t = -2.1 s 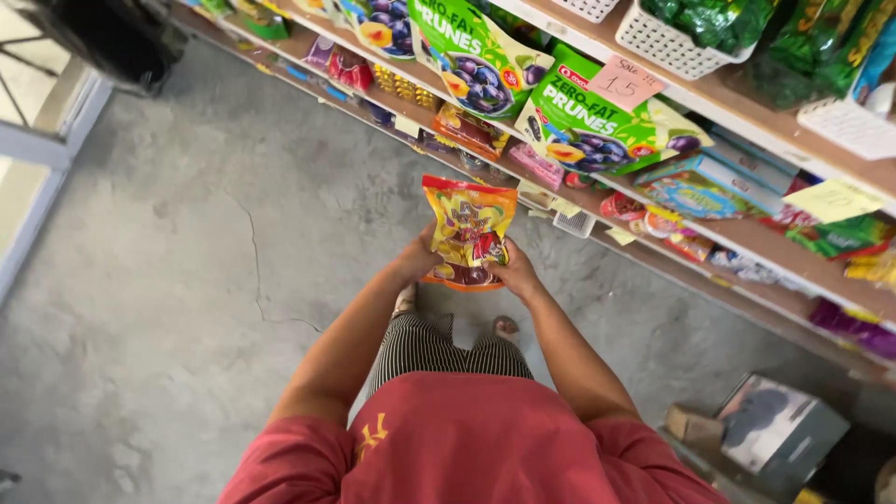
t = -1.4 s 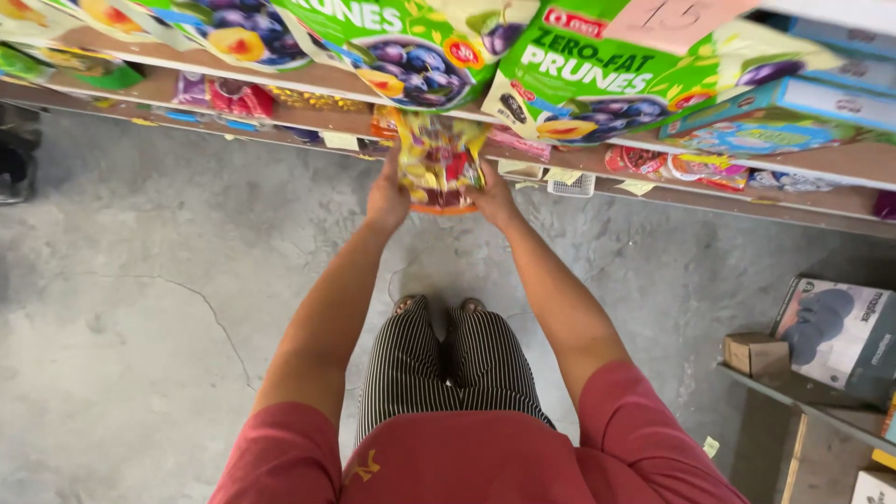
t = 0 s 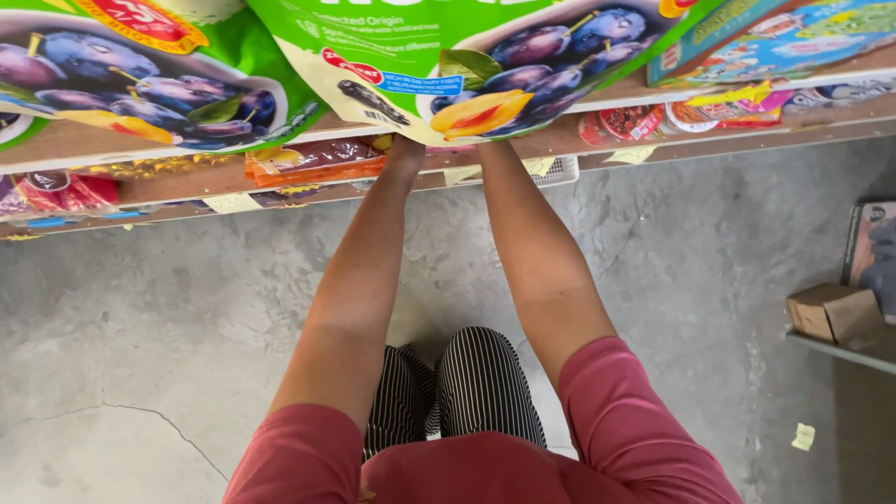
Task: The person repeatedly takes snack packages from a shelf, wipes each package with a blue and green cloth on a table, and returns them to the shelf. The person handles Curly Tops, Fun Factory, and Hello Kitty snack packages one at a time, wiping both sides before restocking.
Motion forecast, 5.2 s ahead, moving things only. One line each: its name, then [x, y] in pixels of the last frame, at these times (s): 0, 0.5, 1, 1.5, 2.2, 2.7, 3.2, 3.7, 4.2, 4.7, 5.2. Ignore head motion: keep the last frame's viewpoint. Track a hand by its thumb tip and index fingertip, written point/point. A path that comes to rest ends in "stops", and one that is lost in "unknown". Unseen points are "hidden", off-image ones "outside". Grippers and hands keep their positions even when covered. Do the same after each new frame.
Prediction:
pink Hello Kitty candy bag: hidden hidden [468, 173] [477, 265] [719, 479] outside outside outside outside stops
pink Hello Kitty candy bag: hidden hidden hidden [495, 223] outside outside outside outside outside stops
left hand: [420, 120]/[412, 115] [438, 129]/[431, 125] [442, 151]/[415, 139] [433, 256]/[430, 256] outside outside outside outside outside outside outside
right hand: [445, 110]/[457, 91] [461, 109]/[476, 87] [451, 134]/[463, 120] [490, 273]/[488, 264] outside outside outside outside outside outside outside

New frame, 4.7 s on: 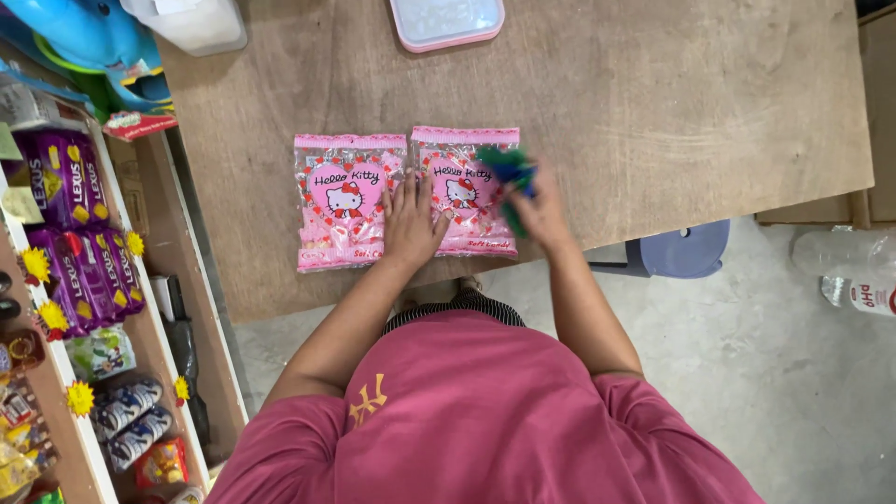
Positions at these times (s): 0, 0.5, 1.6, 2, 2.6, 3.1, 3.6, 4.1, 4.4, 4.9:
blue and green cloth: [508, 182] [487, 149] [455, 204] [493, 172] [458, 208] [441, 193] [458, 177] [483, 163] [437, 194] [479, 211]
left hand: [447, 213]/[426, 170] [445, 218]/[416, 179] [438, 221]/[422, 182] [442, 218]/[413, 182] [442, 210]/[415, 174] [436, 196]/[428, 174] [435, 211]/[431, 204] [437, 207]/[428, 203] [436, 206]/[430, 189] [427, 190]/[436, 184]
right hand: [507, 190]/[514, 161] [460, 169]/[466, 132] [433, 222]/[424, 192] [467, 186]/[479, 149] [441, 224]/[438, 194] [419, 205]/[420, 186] [430, 187]/[430, 160] [453, 170]/[456, 139] [416, 202]/[413, 168] [456, 210]/[459, 183]

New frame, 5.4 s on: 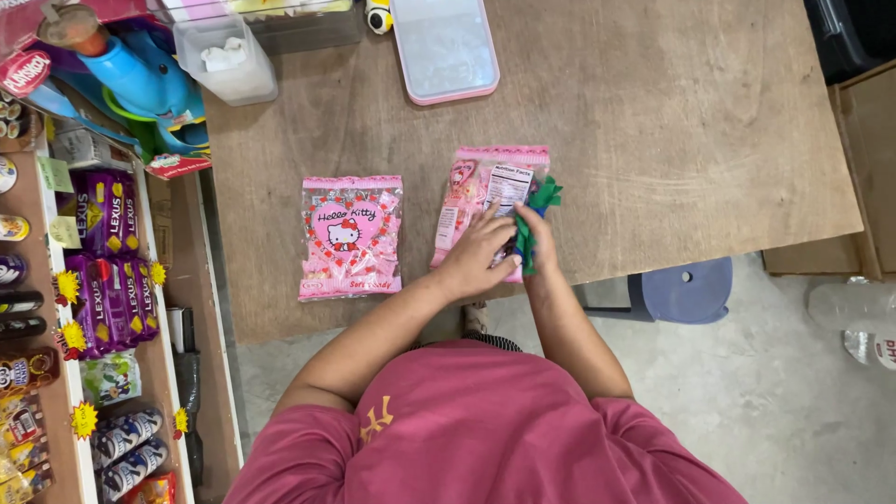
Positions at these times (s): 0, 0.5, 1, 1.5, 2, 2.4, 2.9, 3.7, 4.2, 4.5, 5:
pink Hello Kitty candy bag: [491, 213] [493, 207] [482, 193] [457, 198] [452, 202] [439, 200] [470, 210] [419, 223] stops
pink Hello Kitty candy bag: [350, 237] [350, 237] [350, 237] [350, 237] [350, 237] [350, 237] [350, 237] [375, 244] [363, 255] [372, 261] [369, 264]
blue and green cloth: [533, 221] [545, 213] [473, 212] [450, 209] [466, 204] [501, 210] [524, 216] [359, 260] [374, 222] [356, 269] [352, 259]
left hand: [512, 259]/[514, 230] [458, 205]/[465, 198] [454, 211]/[463, 198] [442, 208]/[454, 192] [430, 199]/[449, 195] [408, 190]/[433, 184] [428, 223]/[422, 204] [362, 274]/[338, 258] [356, 276]/[328, 260] [347, 276]/[336, 271] [339, 271]/[336, 277]
right hand: [520, 205]/[508, 200] [531, 193]/[526, 181] [443, 246]/[445, 203] [425, 241]/[433, 191] [441, 228]/[464, 181] [484, 211]/[498, 186] [517, 206]/[524, 196] [352, 279]/[352, 227] [356, 234]/[357, 195] [349, 293]/[329, 261] [344, 279]/[332, 245]

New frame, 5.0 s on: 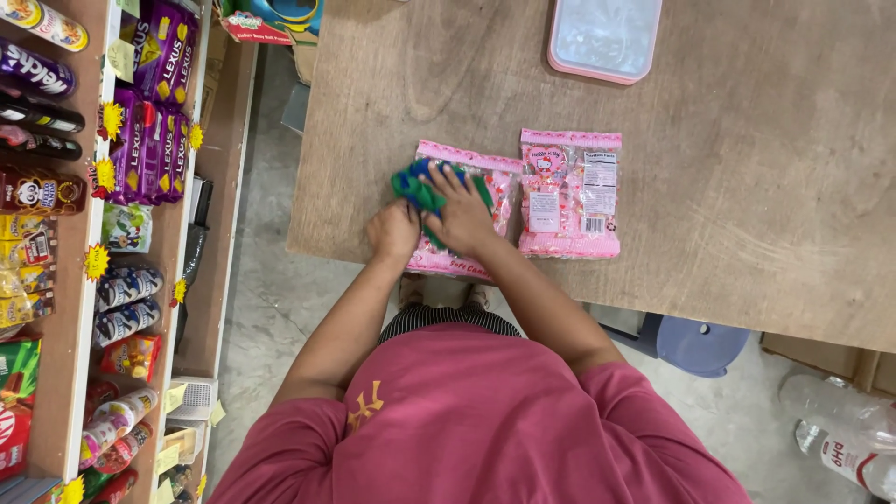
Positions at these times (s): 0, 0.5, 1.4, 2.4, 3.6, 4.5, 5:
pink Hello Kitty candy bag: [461, 210] [462, 213] [464, 217] [463, 222] [528, 185] [498, 199] [381, 124]
blue and green cloth: [440, 197] [483, 180] [482, 163] [444, 188] [582, 177] [521, 150] [449, 205]
left hand: [415, 203]/[408, 208] [415, 201]/[408, 209] [419, 201]/[413, 207] [419, 201]/[414, 207] [462, 174]/[469, 160] [478, 212]/[484, 185] [382, 143]/[369, 120]
right hand: [424, 215]/[423, 174] [461, 196]/[471, 154] [456, 182]/[467, 137] [435, 213]/[431, 178] [559, 160]/[548, 151] [515, 151]/[535, 112] [443, 242]/[459, 187]

